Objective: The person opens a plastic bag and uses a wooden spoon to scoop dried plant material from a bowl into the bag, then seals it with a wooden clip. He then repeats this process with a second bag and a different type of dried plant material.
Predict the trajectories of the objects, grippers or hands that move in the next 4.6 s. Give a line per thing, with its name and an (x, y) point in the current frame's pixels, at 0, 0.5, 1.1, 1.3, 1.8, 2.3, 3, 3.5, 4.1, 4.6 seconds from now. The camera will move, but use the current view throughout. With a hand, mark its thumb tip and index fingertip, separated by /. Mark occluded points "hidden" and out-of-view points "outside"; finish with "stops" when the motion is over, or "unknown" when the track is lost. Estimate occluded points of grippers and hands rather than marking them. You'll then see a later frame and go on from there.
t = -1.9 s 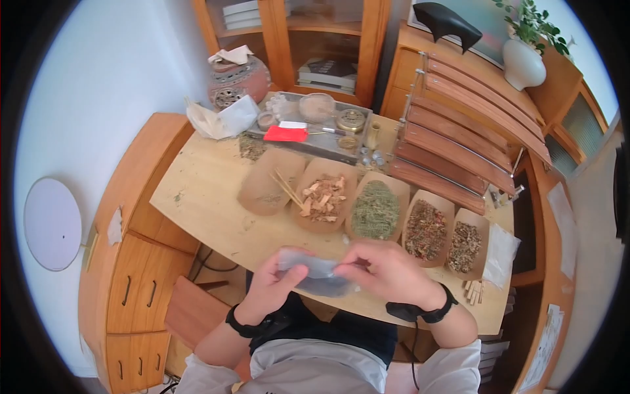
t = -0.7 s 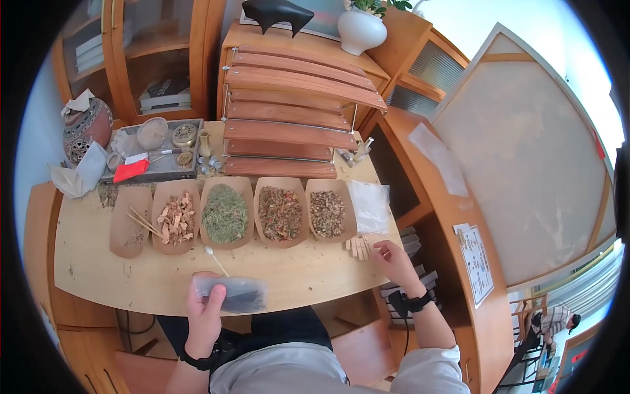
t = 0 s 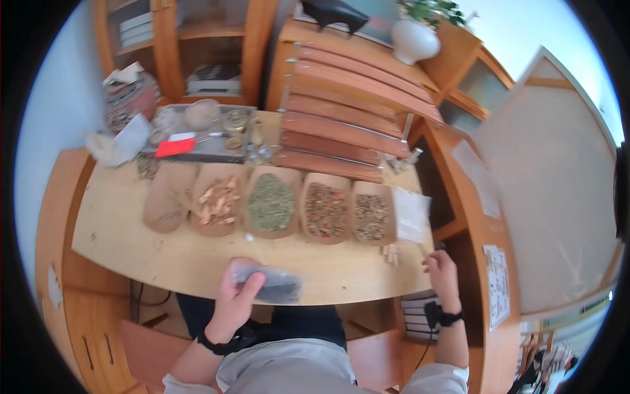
plastic bag of dark dried herbs: (270, 285) (279, 295) (283, 296) (282, 296) (282, 288) (318, 152) (313, 98) stops
wooden clip: (424, 254) (310, 283) (297, 288) (295, 286) (292, 265) (358, 139) (349, 121) (345, 111) stops
left hand: (260, 275)/(256, 267) (276, 294)/(272, 282) (279, 297)/(276, 285) (279, 296)/(274, 284) (268, 281)/(268, 273) (219, 269)/(211, 259) (219, 265)/(215, 262) (211, 263)/(211, 264) stops
right hand: (430, 259)/(427, 259) (333, 287)/(324, 275) (326, 289)/(312, 279) (317, 291)/(306, 274) (301, 297)/(296, 273) (345, 156)/(339, 161) (324, 116)/(330, 102) (417, 193)/(418, 185) (417, 230)/(424, 233) (438, 229)/(436, 230)

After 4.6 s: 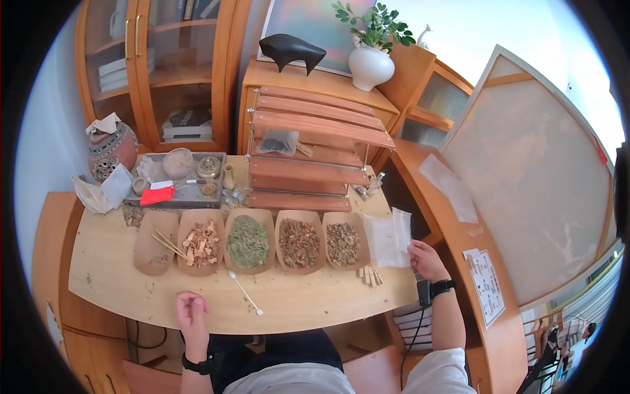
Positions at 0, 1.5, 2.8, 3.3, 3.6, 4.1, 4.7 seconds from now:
clear plastic bag: (391, 239) (261, 246) (213, 262) (224, 268) (222, 268) (231, 270) (232, 272)
left hand: (198, 298)/(197, 298) (228, 301)/(220, 278) (220, 272)/(219, 264) (220, 277)/(219, 273) (234, 288)/(234, 279) (231, 296)/(233, 286) (236, 297)/(230, 279)
right hand: (410, 245)/(409, 246) (306, 245)/(305, 245) (233, 275)/(235, 274) (240, 262)/(236, 255) (244, 268)/(238, 264) (252, 253)/(249, 250) (248, 258)/(246, 257)

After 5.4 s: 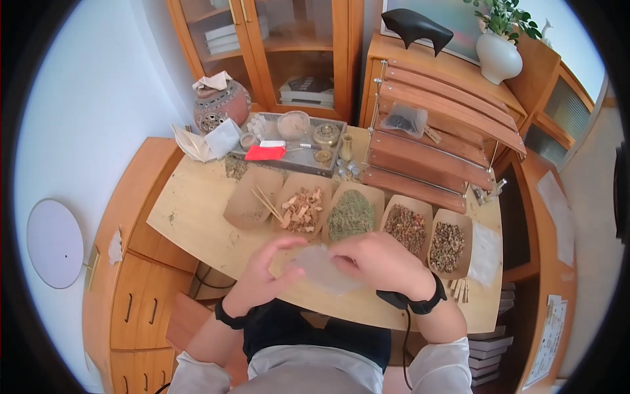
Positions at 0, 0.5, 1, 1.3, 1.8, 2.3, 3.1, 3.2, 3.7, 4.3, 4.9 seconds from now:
clear plastic bag: (323, 269) (270, 262) (278, 258) (274, 258) (338, 273) (320, 270) (287, 268) (286, 268) (270, 244) (264, 234) (232, 233)
thin white spoon: (332, 279) (332, 279) (325, 265) (381, 256) (430, 257) stops
left hand: (297, 264)/(297, 240) (244, 257)/(252, 249) (251, 253)/(259, 243) (254, 256)/(261, 246) (315, 264)/(324, 261) (294, 266)/(305, 261) (276, 267)/(282, 262) (277, 267)/(281, 259) (236, 233)/(273, 225) (287, 278)/(245, 223) (252, 260)/(207, 220)
right hand: (338, 262)/(334, 257) (333, 263)/(336, 259) (337, 275)/(341, 276) (386, 268)/(390, 264) (437, 259)/(438, 261) (438, 255)/(446, 245) (298, 275)/(297, 261) (299, 278)/(299, 266) (283, 270)/(278, 267) (264, 261)/(264, 258) (269, 212)/(280, 203)

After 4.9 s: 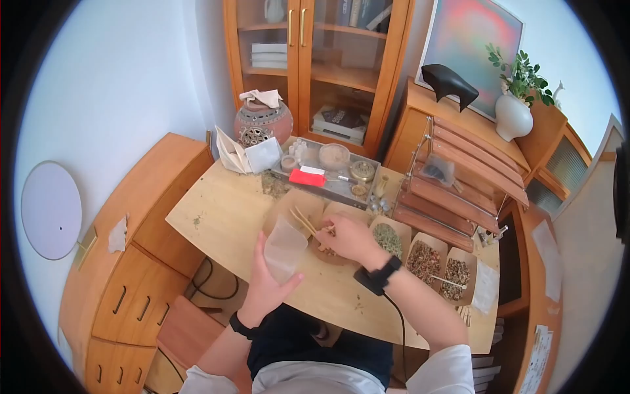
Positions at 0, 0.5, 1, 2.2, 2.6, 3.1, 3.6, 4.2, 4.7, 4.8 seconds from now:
clear plastic bag: (285, 249) (292, 252) (305, 231) (313, 263) stops
wooden tongs: (307, 224) (310, 219) (368, 238) (355, 234) (352, 248) (367, 244) (357, 246) (356, 237) (368, 227) (376, 222)
left hand: (300, 276)/(260, 233) (306, 281)/(272, 238) (317, 260)/(285, 215) (329, 287)/(292, 251) stops
right hand: (320, 234)/(327, 228) (324, 222)/(331, 225) (381, 240)/(385, 239) (374, 241)/(372, 239) (373, 253)/(373, 253) (380, 248)/(384, 245) (370, 248)/(376, 247) (376, 244)/(378, 241) (384, 236)/(386, 233) (388, 228)/(393, 225)

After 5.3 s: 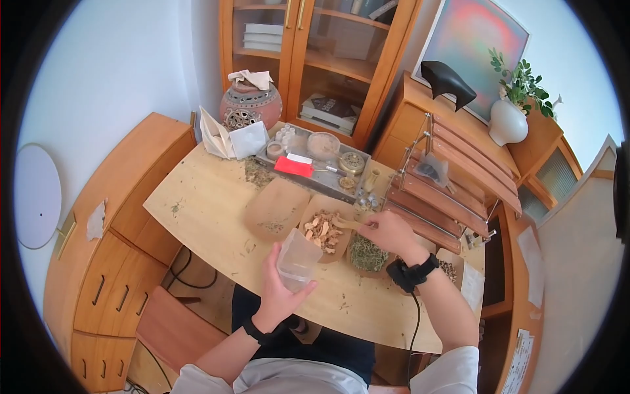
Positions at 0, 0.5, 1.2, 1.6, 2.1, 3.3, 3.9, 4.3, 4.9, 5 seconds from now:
wooden tongs: (352, 226) (353, 226) (331, 252) (356, 227) (340, 234) (351, 227) (335, 242) (346, 224) (339, 222) (338, 222)
right hand: (361, 229)/(367, 229) (366, 231)/(367, 230) (355, 259)/(354, 257) (369, 234)/(372, 234) (348, 236)/(355, 239) (366, 235)/(366, 232) (359, 252)/(360, 250) (357, 227)/(362, 231) (346, 225)/(349, 226) (346, 225)/(349, 225)

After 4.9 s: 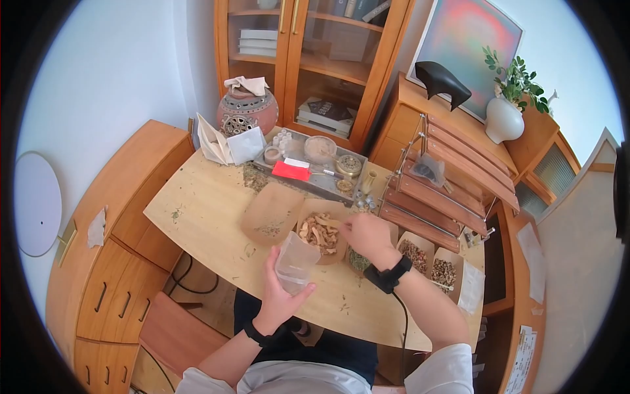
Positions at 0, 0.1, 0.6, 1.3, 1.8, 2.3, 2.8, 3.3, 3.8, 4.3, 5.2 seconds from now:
wooden tongs: (337, 225) (336, 224) (336, 243) (338, 238) (335, 238) (323, 245) (341, 231) (333, 229) (337, 234) (341, 245) (331, 244)
right hand: (344, 228)/(347, 228) (344, 227)/(347, 227) (362, 252)/(362, 251) (350, 242)/(355, 241) (345, 243)/(352, 245) (348, 253)/(348, 249) (357, 236)/(361, 233) (345, 234)/(349, 232) (363, 248)/(364, 242) (360, 253)/(366, 249) (345, 249)/(352, 252)

